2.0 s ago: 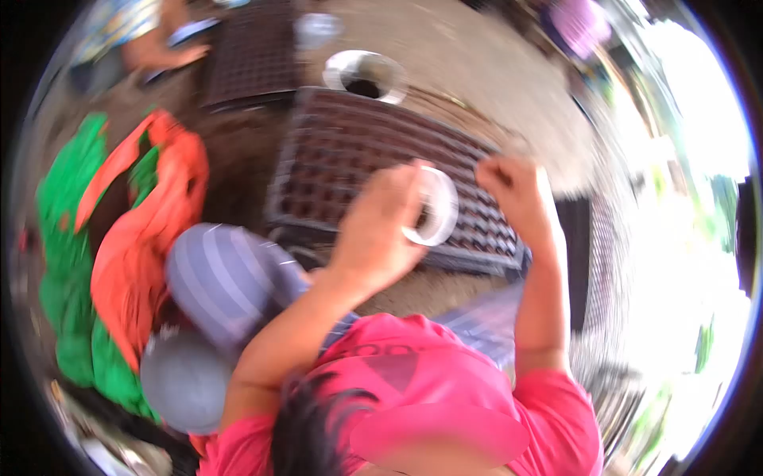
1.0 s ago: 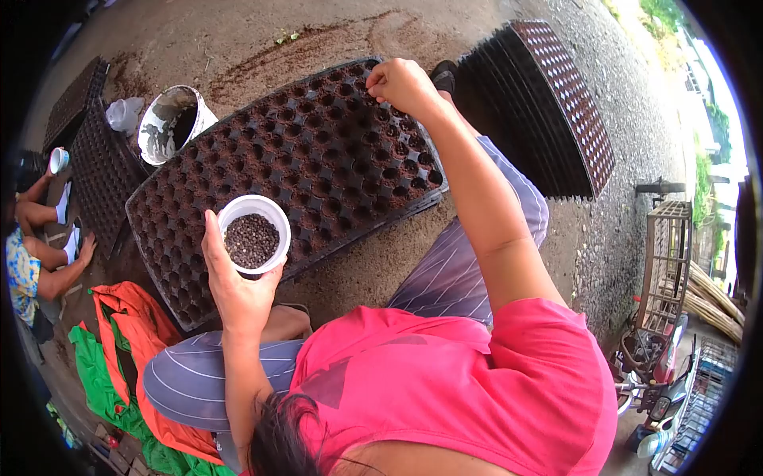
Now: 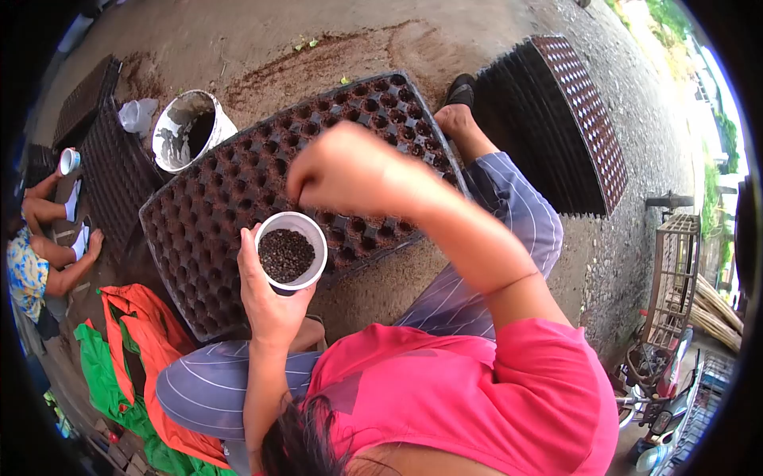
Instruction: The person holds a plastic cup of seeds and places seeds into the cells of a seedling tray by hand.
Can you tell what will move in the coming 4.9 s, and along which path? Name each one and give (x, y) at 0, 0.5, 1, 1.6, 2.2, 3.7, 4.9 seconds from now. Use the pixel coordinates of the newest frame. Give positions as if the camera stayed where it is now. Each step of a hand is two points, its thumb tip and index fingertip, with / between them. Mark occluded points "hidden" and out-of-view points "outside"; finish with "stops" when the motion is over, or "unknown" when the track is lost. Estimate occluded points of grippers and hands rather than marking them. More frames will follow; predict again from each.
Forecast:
white plastic cup of seeds: (290, 251) hidden hidden (286, 257) (299, 262) (305, 284) (298, 279)
right hand: (312, 194)/(304, 187) (367, 87)/(358, 84) (373, 100)/(363, 94) (378, 116)/(371, 109) (294, 274)/(294, 266) (308, 285)/(302, 274) (411, 175)/(403, 163)

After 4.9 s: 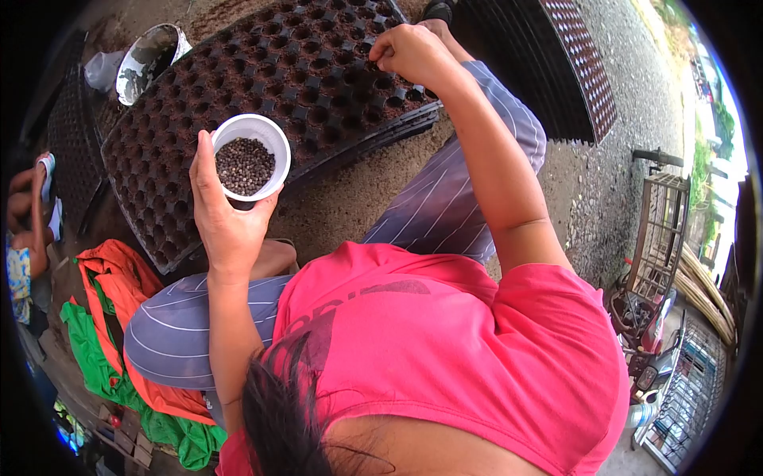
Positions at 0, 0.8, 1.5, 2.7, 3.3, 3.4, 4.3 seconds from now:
white plastic cup of seeds: (249, 158) (278, 170) (267, 163) stops
left hand: (269, 183)/(204, 131) (297, 193)/(234, 133) (286, 188)/(222, 131) (284, 193)/(219, 139) (283, 190)/(215, 138) (282, 191)/(216, 138) (288, 189)/(228, 132)
right hand: (380, 64)/(372, 53) (297, 163)/(286, 154) (402, 95)/(395, 87) (338, 102)/(328, 91) (395, 94)/(384, 87) (398, 95)/(386, 88) (286, 160)/(279, 151)

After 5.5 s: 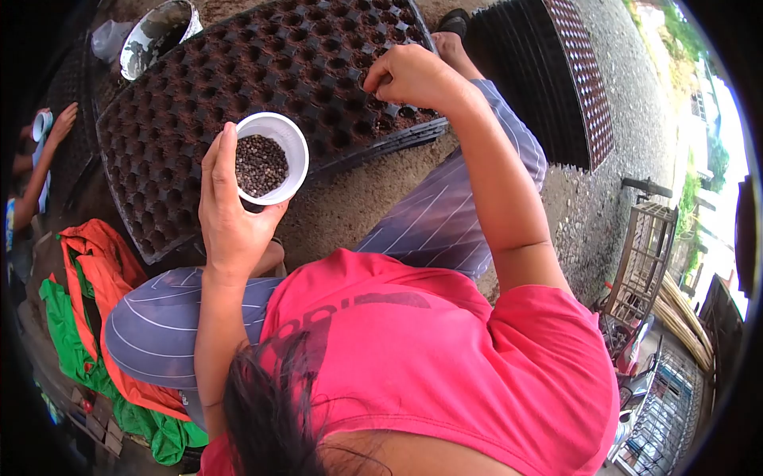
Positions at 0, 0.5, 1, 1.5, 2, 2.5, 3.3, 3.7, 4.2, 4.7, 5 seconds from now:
white plastic cup of seeds: (267, 159) (265, 156) (262, 152) (260, 152) (256, 151) (255, 148) (254, 145) (251, 145) (248, 146) (224, 138) (226, 138)
left hand: (281, 186)/(230, 121) (278, 185)/(227, 120) (277, 183)/(224, 117) (285, 180)/(222, 111) (273, 181)/(208, 115) unknown
right hand: (383, 88)/(370, 84) (359, 34)/(348, 27) (353, 18)/(344, 15) (261, 169)/(254, 152) (361, 24)/(359, 24) (355, 18)/(350, 18) (342, 3)/(332, 1) (345, 1)/(333, 1) (247, 120)/(241, 119) (268, 29)/(263, 24) outside

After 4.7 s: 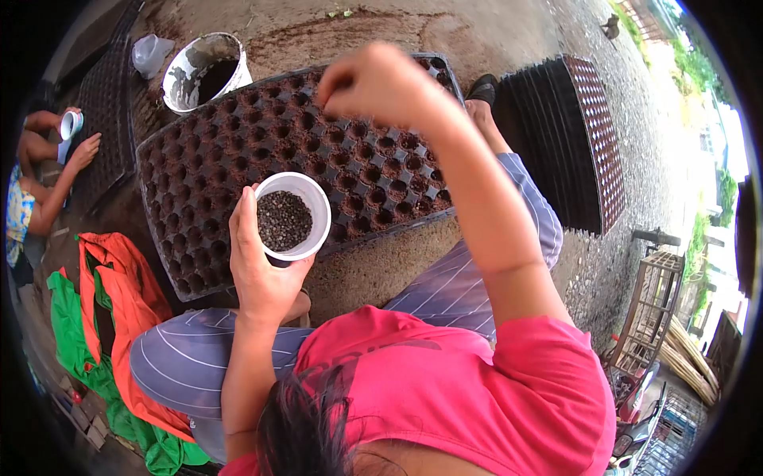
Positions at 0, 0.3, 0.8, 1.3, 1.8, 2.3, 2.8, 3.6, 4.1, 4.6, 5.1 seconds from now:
white plastic cup of seeds: (290, 217) (291, 216) (295, 218) (297, 225) (304, 224) (297, 229) (303, 228) (304, 237) (306, 236) (308, 236) (316, 247)
left hand: (308, 242)/(247, 186) (307, 242)/(246, 184) (311, 245)/(254, 186) (311, 247)/(254, 191) (316, 248)/(260, 191) (309, 254)/(257, 198) (313, 253)/(262, 196) (317, 258)/(260, 204) (318, 259)/(263, 204) (319, 258)/(267, 203) (329, 267)/(288, 216)
right hand: (335, 109)/(328, 101) (368, 60)/(364, 52) (352, 98)/(344, 90) (321, 187)/(313, 178) (335, 175)/(327, 167) (362, 141)/(359, 131) (386, 142)/(377, 130) (398, 164)/(390, 154) (399, 161)/(396, 151) (387, 147)/(386, 138) (326, 243)/(317, 231)

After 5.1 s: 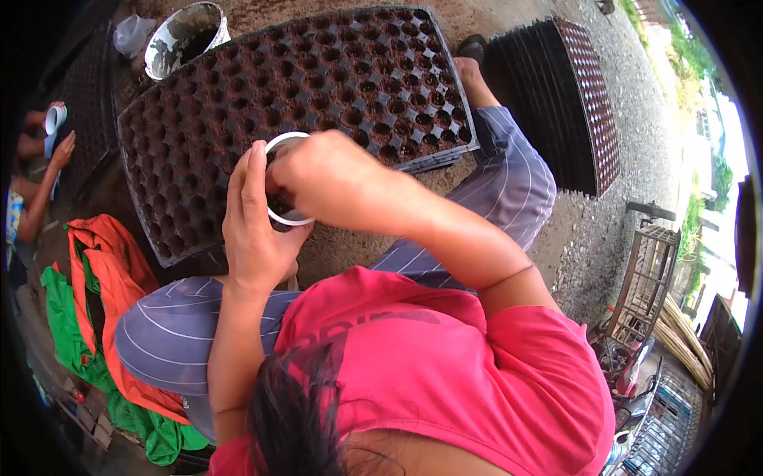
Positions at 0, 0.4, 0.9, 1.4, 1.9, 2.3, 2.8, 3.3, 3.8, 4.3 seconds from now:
white plastic cup of seeds: (290, 181) (282, 177) (309, 189) (283, 187) (283, 186) (282, 186) (284, 184) (273, 175) stops
left hand: (306, 208)/(257, 142) (295, 203)/(239, 140) (318, 215)/(279, 149) (296, 210)/(239, 149) (296, 210)/(240, 149) (294, 207)/(241, 149) (302, 209)/(240, 144) (289, 198)/(227, 138) unknown
right hand: (302, 181)/(292, 168) (393, 126)/(384, 113) (325, 190)/(316, 179) (393, 148)/(388, 140) (400, 152)/(395, 142) (377, 158)/(368, 146) (308, 173)/(301, 165) (362, 119)/(352, 107) (354, 108)/(346, 98) (311, 137)/(302, 129)

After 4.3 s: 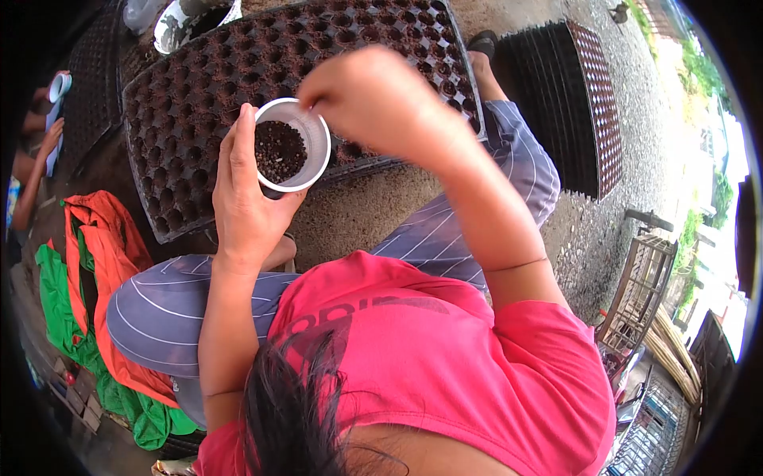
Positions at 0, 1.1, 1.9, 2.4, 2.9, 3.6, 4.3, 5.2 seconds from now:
white plastic cup of seeds: (288, 145) (283, 144) hidden hidden hidden hidden hidden (309, 161)
right hand: (327, 111)/(318, 102) (363, 69)/(362, 69) stops

